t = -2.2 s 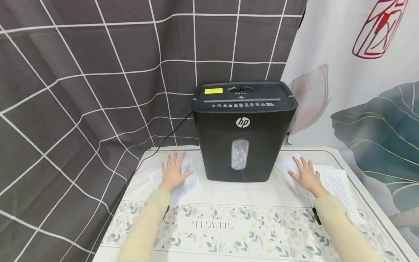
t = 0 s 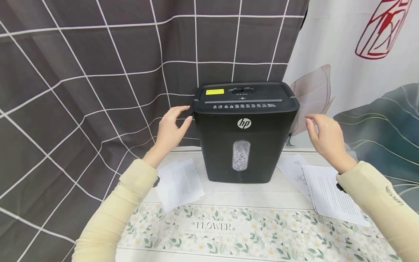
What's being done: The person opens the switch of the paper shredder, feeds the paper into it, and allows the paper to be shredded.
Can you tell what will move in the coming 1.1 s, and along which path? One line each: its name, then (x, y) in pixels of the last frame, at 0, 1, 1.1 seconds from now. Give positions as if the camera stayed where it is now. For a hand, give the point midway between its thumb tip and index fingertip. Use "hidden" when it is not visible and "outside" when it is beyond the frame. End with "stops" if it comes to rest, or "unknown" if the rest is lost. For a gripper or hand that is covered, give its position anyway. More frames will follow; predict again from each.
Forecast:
left hand: (192, 111) (212, 105) (218, 99)
right hand: (311, 118) (273, 88) (273, 89)

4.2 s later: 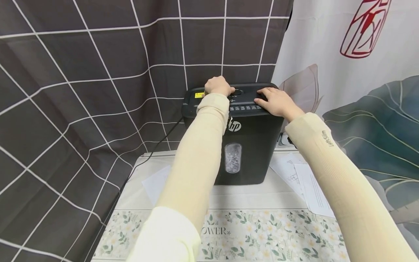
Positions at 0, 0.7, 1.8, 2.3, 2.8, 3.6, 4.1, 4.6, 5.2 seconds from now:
left hand: (228, 87) (220, 84) (221, 90) (215, 89) (204, 94) (186, 97) (179, 99) (175, 117) (175, 141)

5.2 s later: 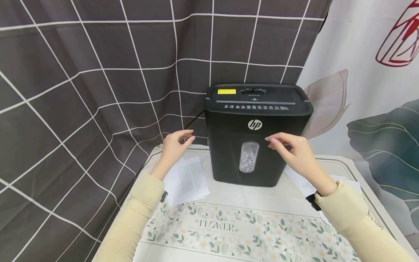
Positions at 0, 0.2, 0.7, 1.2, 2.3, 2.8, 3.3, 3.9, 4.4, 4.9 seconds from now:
left hand: (196, 135) (195, 143) (186, 161) (182, 167) (180, 182) (178, 182) (173, 183) (168, 182) stops
right hand: (273, 140) (272, 148) (271, 167) (262, 181) (250, 195) (251, 195) stops

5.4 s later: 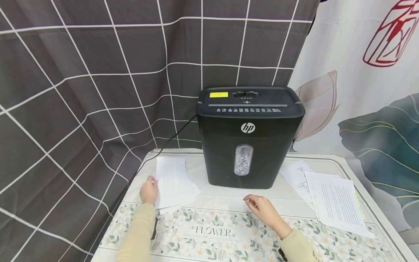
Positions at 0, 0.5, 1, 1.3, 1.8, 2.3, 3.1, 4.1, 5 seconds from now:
printed white paper sheet: (174, 182) (170, 179) (173, 183) (185, 192) (204, 202) (215, 210) (227, 200) (240, 185) (242, 163)
left hand: (157, 181) (154, 176) (159, 174) (173, 177) (197, 183) (213, 190) (222, 188) (213, 170) (216, 164)
right hand: (248, 202) (248, 203) (248, 203) (246, 201) (244, 196) (242, 200) (248, 198) (265, 183) (277, 169)

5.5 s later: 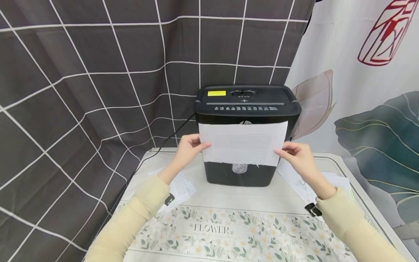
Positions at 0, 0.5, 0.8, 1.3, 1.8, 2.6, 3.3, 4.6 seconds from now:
printed white paper sheet: (242, 144) (250, 106) (254, 87) (253, 69) (250, 77) (249, 84) (246, 91) (245, 102)
left hand: (213, 143) (216, 108) (217, 88) (219, 76) (218, 79) (219, 86) (217, 93) (222, 92)
right hand: (280, 152) (293, 114) (298, 93) (297, 77) (290, 83) (289, 90) (285, 96) (278, 95)

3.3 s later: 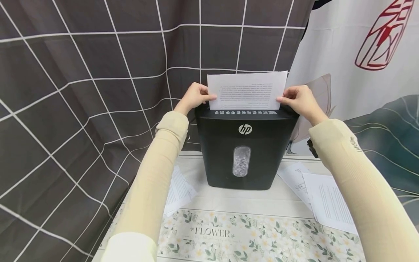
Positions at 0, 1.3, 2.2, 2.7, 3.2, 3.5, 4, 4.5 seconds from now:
printed white paper sheet: (245, 95) (244, 106) hidden hidden hidden hidden hidden hidden
left hand: (217, 97) (222, 96) (218, 91) (207, 94) (194, 113) (187, 126) (180, 151) (167, 173)
right hand: (283, 99) (277, 99) (274, 95) (270, 101) (265, 117) (265, 132) (267, 155) (273, 165)

